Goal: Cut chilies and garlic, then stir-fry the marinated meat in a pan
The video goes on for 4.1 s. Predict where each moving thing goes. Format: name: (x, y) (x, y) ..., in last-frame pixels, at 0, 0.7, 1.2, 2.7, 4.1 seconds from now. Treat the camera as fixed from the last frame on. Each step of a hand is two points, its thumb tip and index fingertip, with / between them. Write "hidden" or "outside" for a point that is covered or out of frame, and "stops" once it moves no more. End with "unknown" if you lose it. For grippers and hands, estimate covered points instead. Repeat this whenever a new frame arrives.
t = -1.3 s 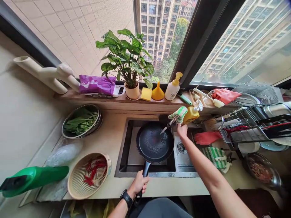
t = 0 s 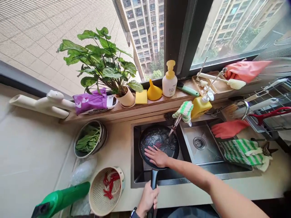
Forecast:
red frying pan with black interior: (159, 146) (158, 150) (157, 150) (146, 149) (183, 171)
chrome faucet lever: (189, 124) (189, 124) (189, 124) (187, 121) (206, 143)
left hand: (163, 186)/(157, 188) (161, 191)/(155, 193) (161, 193)/(154, 194) outside/(140, 213) outside
right hand: (151, 161)/(145, 152) (157, 167)/(150, 159) (162, 165)/(156, 165) (192, 136)/(189, 124) (202, 195)/(187, 179)

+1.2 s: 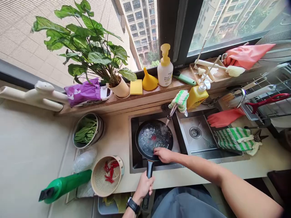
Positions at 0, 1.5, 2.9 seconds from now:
red frying pan with black interior: (154, 140) (142, 138) (170, 153)
chrome faucet lever: (186, 113) (183, 111) (200, 131)
left hand: (157, 176)/(151, 177) (139, 200)/(137, 193) outside
right hand: (159, 153)/(153, 153) (188, 126)/(185, 114) (194, 177)/(181, 164)

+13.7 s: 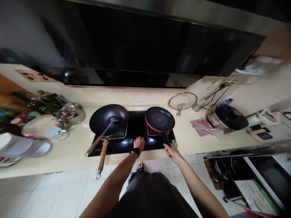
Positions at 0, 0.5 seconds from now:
red frying pan with black interior: (160, 119) (154, 120)

